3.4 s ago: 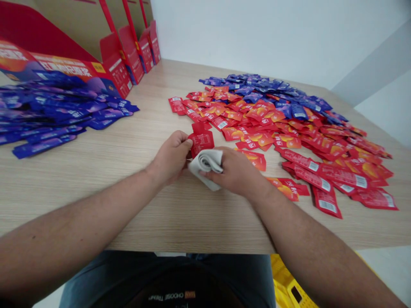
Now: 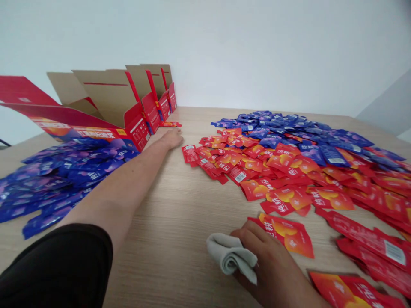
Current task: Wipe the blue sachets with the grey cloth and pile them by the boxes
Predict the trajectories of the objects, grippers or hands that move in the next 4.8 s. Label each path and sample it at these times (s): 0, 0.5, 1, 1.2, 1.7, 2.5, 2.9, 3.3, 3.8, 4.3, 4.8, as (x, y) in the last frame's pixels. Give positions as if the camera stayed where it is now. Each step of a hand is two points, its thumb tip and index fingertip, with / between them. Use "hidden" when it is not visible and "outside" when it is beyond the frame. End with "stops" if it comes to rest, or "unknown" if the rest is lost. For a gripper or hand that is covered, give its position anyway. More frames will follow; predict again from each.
grey cloth: (232, 256) (228, 242) (228, 241) (228, 242) (250, 224) (249, 221) (252, 223) (248, 229) (255, 218) (258, 210) (257, 212)
red sachet: (190, 153) (190, 153) (191, 154) (191, 152) (207, 192) (234, 243) (236, 253) (236, 259) (237, 251) (238, 254) (239, 274)
left hand: (180, 138)/(180, 131) (194, 165)/(193, 157) (195, 166)/(195, 158) (197, 161)/(195, 160) (200, 174)/(198, 178) (229, 218)/(224, 223) (234, 228)/(226, 227) (236, 234)/(225, 231) (235, 233)/(224, 229) (234, 240)/(224, 235) (234, 253)/(227, 252)
right hand: (237, 260)/(226, 250) (232, 251)/(230, 240) (231, 250)/(231, 240) (233, 249)/(233, 239) (242, 232)/(242, 222) (238, 222)/(235, 208) (242, 226)/(243, 223) (240, 228)/(240, 225) (243, 222)/(244, 219) (247, 218)/(246, 211) (247, 219)/(246, 211)

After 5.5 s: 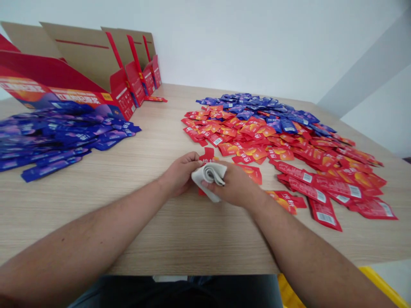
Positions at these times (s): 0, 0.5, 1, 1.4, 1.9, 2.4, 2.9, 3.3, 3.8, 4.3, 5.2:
grey cloth: (210, 177) (217, 166) (215, 167) (210, 175) (223, 160) (239, 146) (219, 162) (218, 163) (224, 160) (206, 175) (234, 150)
red sachet: (205, 168) (204, 164) (202, 157) (202, 161) (204, 176) (209, 175) (202, 175) (206, 169) (205, 173) (202, 163) (199, 165)
left hand: (208, 165)/(199, 165) (203, 161)/(196, 159) (201, 159)/(198, 156) (200, 160)/(195, 158) (205, 166)/(197, 162) (204, 164)/(198, 162) (214, 164)/(209, 159) (206, 157)/(200, 163) (206, 159)/(201, 162) (198, 158)/(196, 160) (199, 150)/(193, 155)
right hand: (205, 177)/(204, 170) (208, 173)/(209, 167) (207, 174)/(208, 167) (207, 177)/(207, 171) (213, 166)/(212, 162) (232, 142)/(231, 140) (211, 162)/(210, 157) (211, 163)/(214, 159) (212, 164)/(214, 161) (200, 180)/(206, 173) (226, 151)/(227, 146)

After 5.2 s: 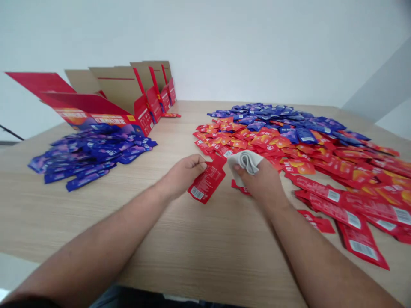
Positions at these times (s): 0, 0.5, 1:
grey cloth: (245, 163) (230, 179) (231, 188)
red sachet: (208, 179) (183, 137) (172, 118)
left hand: (208, 163)/(203, 169) (177, 129)/(177, 132) (172, 121)/(172, 122)
right hand: (236, 165)/(237, 159) (228, 180)/(228, 178) (230, 191)/(224, 181)

